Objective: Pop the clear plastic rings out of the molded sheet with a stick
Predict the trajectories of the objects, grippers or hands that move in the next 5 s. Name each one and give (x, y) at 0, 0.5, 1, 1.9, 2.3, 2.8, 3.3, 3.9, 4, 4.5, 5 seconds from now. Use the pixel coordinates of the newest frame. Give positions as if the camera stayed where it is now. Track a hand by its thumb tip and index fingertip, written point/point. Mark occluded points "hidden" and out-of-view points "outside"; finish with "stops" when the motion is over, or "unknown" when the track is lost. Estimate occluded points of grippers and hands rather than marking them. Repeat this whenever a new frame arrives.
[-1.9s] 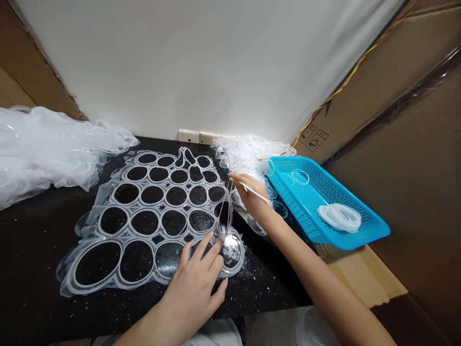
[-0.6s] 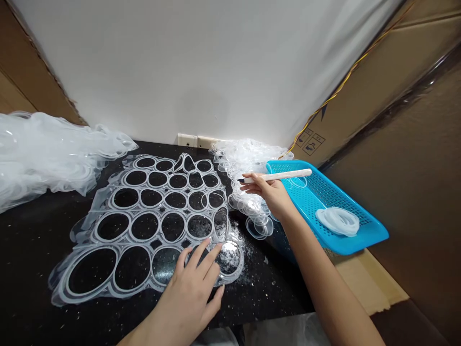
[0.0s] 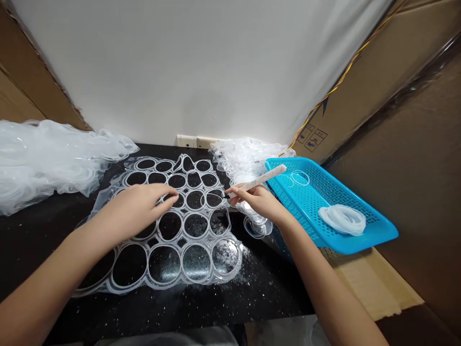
white stick with blade tip: (257, 182) (257, 183) (248, 193) (229, 206) (228, 202) (224, 206) (225, 205) (207, 252) (208, 249) (250, 187) (294, 169)
molded clear plastic ring sheet: (160, 223) (162, 221) (159, 220) (151, 222) (144, 220) (146, 221) (146, 221) (145, 222) (145, 222) (147, 223) (150, 222)
thin clear plastic ring: hidden hidden hidden hidden hidden hidden hidden hidden hidden (213, 200) (236, 181)
left hand: (180, 198)/(179, 196) (209, 193)/(205, 197) (186, 212)/(192, 206) (163, 215)/(160, 210) (196, 254)/(203, 235) (195, 264)/(200, 240) (197, 264)/(200, 241) (191, 262)/(197, 248) (192, 261)/(200, 245) (191, 264)/(203, 240) (189, 266)/(203, 244)
right hand: (232, 188)/(225, 194) (232, 186)/(229, 197) (225, 192)/(216, 194) (207, 210)/(199, 212) (206, 207)/(199, 215) (204, 213)/(199, 222) (204, 213)/(200, 221) (197, 231)/(191, 224) (198, 229)/(190, 221) (231, 179)/(226, 174) (272, 159)/(264, 159)

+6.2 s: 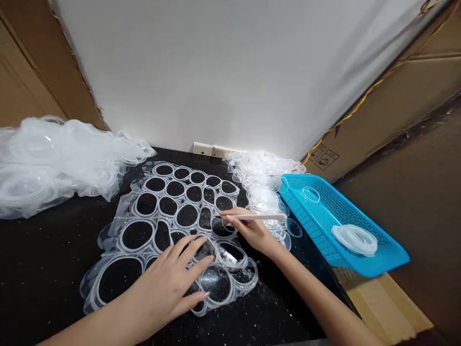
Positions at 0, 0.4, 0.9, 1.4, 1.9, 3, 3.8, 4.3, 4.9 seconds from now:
white stick with blade tip: (254, 217) (239, 243) (246, 235) (250, 222) (239, 228) (226, 269) (250, 178) (225, 192) (212, 204)
thin clear plastic ring: hidden hidden hidden hidden hidden (203, 245) (221, 209) hidden hidden
left hand: (205, 290)/(213, 258) (176, 221)/(182, 217) (172, 209)/(172, 207) (215, 271)/(209, 245) (221, 286)/(214, 253) (216, 281)/(212, 251) (214, 278)/(213, 248) (202, 243)/(208, 228) (188, 270)/(190, 240)
right hand: (229, 216)/(219, 214) (213, 233)/(201, 224) (222, 230)/(210, 223) (222, 225)/(215, 225) (217, 235)/(209, 237) (208, 244)/(201, 234) (230, 177)/(224, 181) (204, 204)/(200, 206) (187, 214)/(185, 221)

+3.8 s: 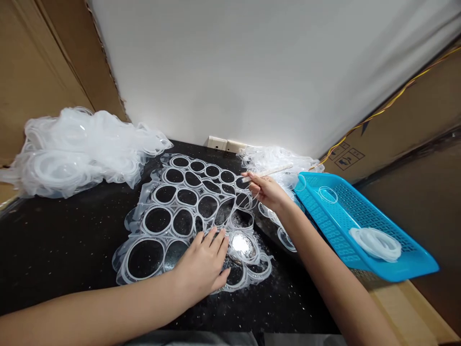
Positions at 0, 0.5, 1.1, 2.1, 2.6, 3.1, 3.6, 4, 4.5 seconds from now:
white stick with blade tip: (269, 173) (242, 186) (230, 196) (226, 192) (256, 153) (298, 137) (270, 148) (229, 186) (238, 191)
molded clear plastic ring sheet: (195, 218) (197, 216) (194, 213) (196, 216) (198, 215) (197, 215) (192, 219) (197, 221) (203, 236)
thin clear plastic ring: hidden hidden hidden (204, 207) (219, 191) (223, 191) (228, 191) (224, 194) (220, 183)
left hand: (230, 266)/(229, 239) (221, 233)/(225, 219) (206, 257)/(207, 229) (208, 260)/(209, 228) (206, 259)/(209, 227) (206, 251)/(210, 228) (197, 214)/(202, 212) (197, 216)/(203, 213) (195, 203)/(201, 199)
right hand: (249, 171)/(241, 175) (222, 196)/(217, 198) (206, 205)/(203, 211) (206, 191)/(198, 188) (235, 151)/(229, 153) (268, 137)/(259, 138) (234, 150)/(224, 154) (222, 186)/(218, 188) (226, 187)/(226, 185)

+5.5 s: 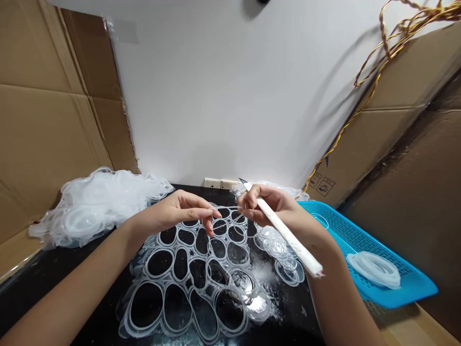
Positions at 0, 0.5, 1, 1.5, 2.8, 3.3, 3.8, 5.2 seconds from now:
white stick with blade tip: (282, 231) (282, 221) (269, 194) (233, 224) (221, 214) (194, 227) (192, 238) (195, 258)
molded clear plastic ring sheet: (198, 267) (198, 267) (198, 267) (193, 259) (191, 254) (193, 255) (193, 257) (192, 259)
thin clear plastic ring: (228, 217) (228, 214) (260, 199) hidden hidden hidden hidden hidden
left hand: (212, 213)/(220, 221) (214, 209)/(219, 221) (184, 202)/(181, 202) (162, 237)/(155, 237) (179, 263)/(182, 255) (181, 273)/(181, 258) (181, 278)/(182, 256) (179, 291)/(183, 260)
right hand: (245, 213)/(254, 208) (245, 208)/(254, 203) (272, 194)/(266, 192) (229, 223)/(229, 220) (200, 221)/(202, 225) (175, 234)/(176, 241) (174, 241)/(172, 248) (175, 250)/(174, 247)

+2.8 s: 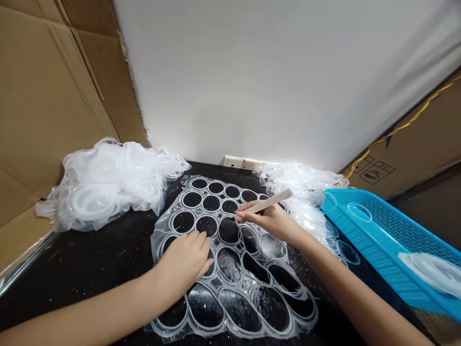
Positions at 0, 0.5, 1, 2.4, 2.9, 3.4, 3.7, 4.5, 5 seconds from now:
white stick with blade tip: (264, 205) (227, 218) (226, 231) (232, 254) (223, 246) (229, 209) (241, 198) (201, 211) (199, 216)
thin clear plastic ring: hidden hidden hidden hidden (206, 230) (207, 219) hidden hidden hidden
left hand: (210, 255)/(211, 245) (215, 269)/(211, 250) (214, 273)/(211, 247) (215, 291)/(214, 252) (215, 291)/(214, 252) (214, 290)/(216, 251) (213, 269)/(214, 246) (192, 264)/(189, 247) (192, 270)/(194, 243)
right hand: (238, 212)/(237, 216) (205, 225)/(205, 232) (204, 233)/(201, 239) (206, 244)/(202, 237) (210, 231)/(202, 219) (209, 204)/(205, 198) (217, 207)/(215, 213) (178, 218)/(179, 228) (177, 221)/(181, 232)

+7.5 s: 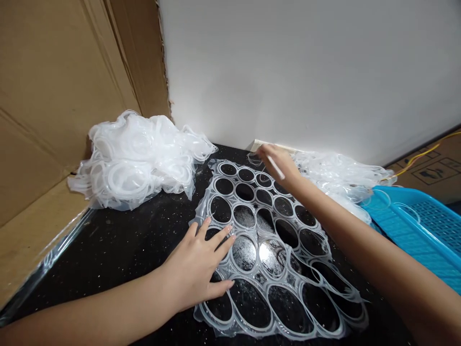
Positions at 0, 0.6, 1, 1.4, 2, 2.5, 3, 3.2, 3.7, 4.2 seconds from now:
white stick with blade tip: (274, 166) (287, 158) (261, 162) (249, 177) (248, 178) (245, 183) (260, 185) (255, 208) (250, 183) (291, 133)
thin clear plastic ring: (255, 160) (265, 178) hidden hidden hidden hidden hidden hidden hidden hidden
left hand: (235, 280)/(236, 237) (233, 241)/(229, 221) (245, 228)/(240, 205) (242, 227)/(239, 205) (242, 226)/(239, 205) (243, 227)/(240, 204) stops
right hand: (257, 151)/(256, 157) (259, 158)/(252, 170) (240, 160)/(237, 176) (228, 181)/(226, 188) (226, 180)/(226, 189) (225, 184)/(226, 194) (240, 192)/(235, 194) (234, 201)/(228, 193) (241, 169)/(229, 163) (277, 124)/(270, 131)

